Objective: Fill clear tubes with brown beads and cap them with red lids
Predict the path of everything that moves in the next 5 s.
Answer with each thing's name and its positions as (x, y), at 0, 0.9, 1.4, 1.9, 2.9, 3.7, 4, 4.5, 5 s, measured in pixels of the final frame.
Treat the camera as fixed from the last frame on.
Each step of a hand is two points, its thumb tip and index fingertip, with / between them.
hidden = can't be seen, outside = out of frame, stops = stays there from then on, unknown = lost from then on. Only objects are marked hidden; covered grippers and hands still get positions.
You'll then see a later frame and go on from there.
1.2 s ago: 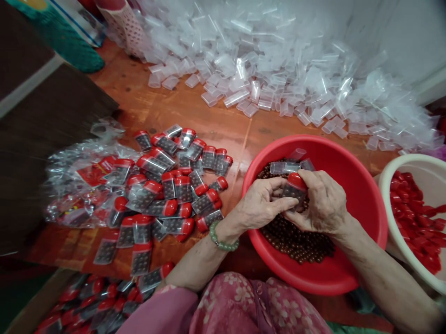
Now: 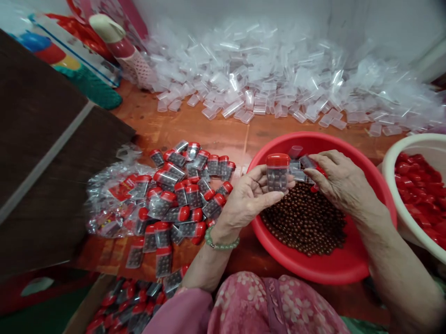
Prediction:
bead-filled clear tube with red lid: (277, 173) (234, 173) (165, 183) (170, 188) stops
clear plastic tube: (298, 174) (298, 174) (298, 174) (298, 174) (294, 196) (297, 221) (299, 219) (297, 222) (312, 239)
left hand: (287, 195)/(282, 172) (240, 184)/(239, 173) (184, 187)/(168, 171) (295, 211)/(296, 194) (293, 210)/(294, 198) (292, 224)/(297, 209) (299, 225)/(298, 217) (305, 232)/(301, 223) (321, 249)/(315, 230)
right hand: (306, 171)/(308, 161) (321, 183)/(316, 176) (316, 182)/(315, 181) (304, 191)/(309, 194) (286, 203)/(291, 193) (284, 213)/(292, 221) (282, 212)/(294, 224) (321, 198)/(320, 194) (335, 192)/(331, 189)

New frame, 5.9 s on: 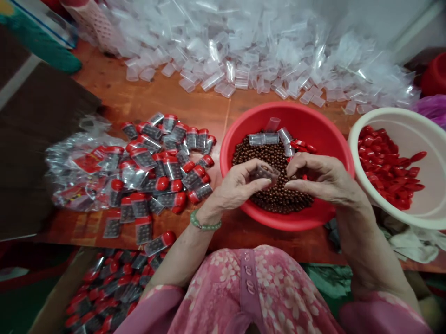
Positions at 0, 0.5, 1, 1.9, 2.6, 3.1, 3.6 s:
clear plastic tube: (264, 173) (263, 168) (263, 170) (257, 165) (263, 167) stops
red lid: hidden hidden (306, 151) (275, 168) (267, 155) (268, 160) (267, 162)
left hand: (278, 182)/(275, 175) (275, 175)/(273, 170) (273, 174)/(276, 171) (267, 169)/(267, 166) (269, 171)/(272, 170) (270, 173)/(271, 177) (269, 174)/(268, 180)
right hand: (284, 186)/(287, 181) (310, 177)/(303, 179) (298, 154)/(300, 155) (285, 174)/(264, 153) (270, 163)/(260, 149) (273, 168)/(260, 154) (271, 168)/(259, 154)

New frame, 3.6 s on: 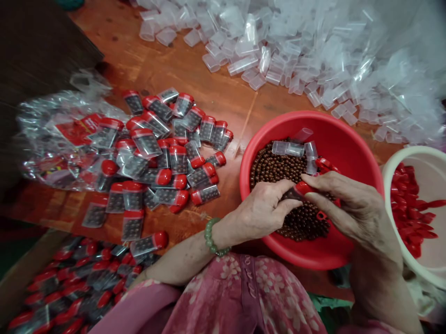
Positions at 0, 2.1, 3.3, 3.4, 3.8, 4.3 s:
clear plastic tube: (293, 194) (115, 167) (145, 165) stops
red lid: (303, 188) (130, 161) (125, 160) stops
clear plastic tube: (280, 148) (280, 148) (274, 162) (272, 174) (278, 201) (279, 190)
left hand: (301, 201)/(297, 207) (146, 172)/(128, 149) (264, 153)/(275, 148) (263, 153)/(276, 149) (278, 198)/(286, 189) (284, 196)/(287, 191)

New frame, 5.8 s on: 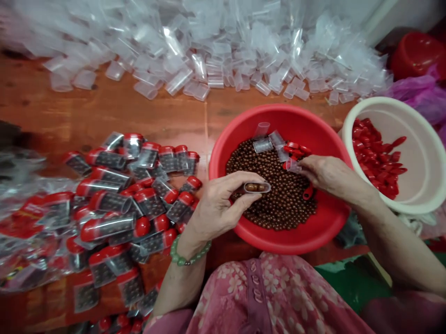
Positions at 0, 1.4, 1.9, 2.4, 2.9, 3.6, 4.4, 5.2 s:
clear plastic tube: (256, 188) (248, 179) (246, 179) (238, 178) (234, 178) (237, 179) (243, 180) (240, 176)
red lid: (308, 192) hidden (277, 164) (245, 167) (249, 166) (248, 164) (249, 167) (244, 165)
clear plastic tube: (293, 167) (267, 170) stops
left hand: (261, 193)/(266, 184) (259, 185)/(260, 173) (257, 184)/(261, 176) (253, 183)/(253, 183) (253, 184)/(250, 186) (254, 184)/(249, 183) (251, 183)/(246, 186) (256, 180)/(248, 178)
right hand: (301, 173)/(300, 176) (311, 192)/(308, 196) (277, 172)/(269, 159) (252, 172)/(240, 164) (255, 172)/(246, 163) (254, 172)/(246, 163) (251, 173)/(247, 174) (250, 184)/(237, 168)

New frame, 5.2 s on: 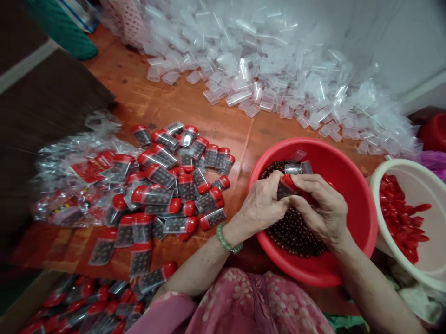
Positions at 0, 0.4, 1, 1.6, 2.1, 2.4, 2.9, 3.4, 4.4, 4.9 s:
clear plastic tube: (284, 189) (286, 191) (287, 191) (289, 192) (234, 173) (201, 161) stops
red lid: (287, 181) (299, 185) (292, 181) (292, 182) (228, 170) (190, 163) stops
clear plastic tube: (299, 191) (299, 191) (299, 191) (299, 191) (299, 191) (292, 190) (286, 195) (278, 201) (300, 197) (299, 202)
left hand: (291, 196)/(285, 192) (297, 201)/(293, 195) (299, 203)/(298, 197) (298, 204)/(303, 195) unknown
right hand: (289, 198)/(287, 181) (308, 193)/(317, 172) (288, 202)/(294, 166) (289, 203)/(289, 169) (315, 189)/(308, 178) (294, 195)/(287, 187) (292, 194)/(287, 199) (273, 215)/(266, 204) (305, 206)/(291, 188) (301, 208)/(290, 192)

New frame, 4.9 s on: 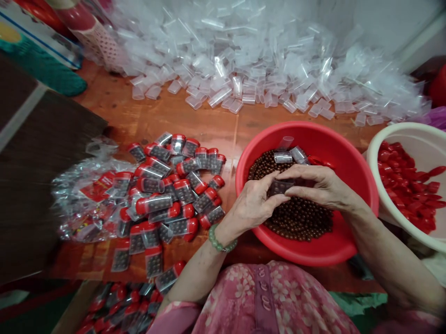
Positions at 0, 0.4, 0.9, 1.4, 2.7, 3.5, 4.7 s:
left hand: (288, 197)/(287, 174) (291, 198)/(290, 186) (293, 198)/(289, 194) (292, 197)/(289, 188) (287, 193)/(284, 191) (274, 194)/(279, 194) (287, 203)/(295, 193)
right hand: (286, 194)/(274, 179) (284, 199)/(284, 186) (287, 201)/(299, 188) (289, 200)/(278, 182) (281, 190)/(279, 184) (280, 190)/(285, 192) (292, 187)/(275, 185)

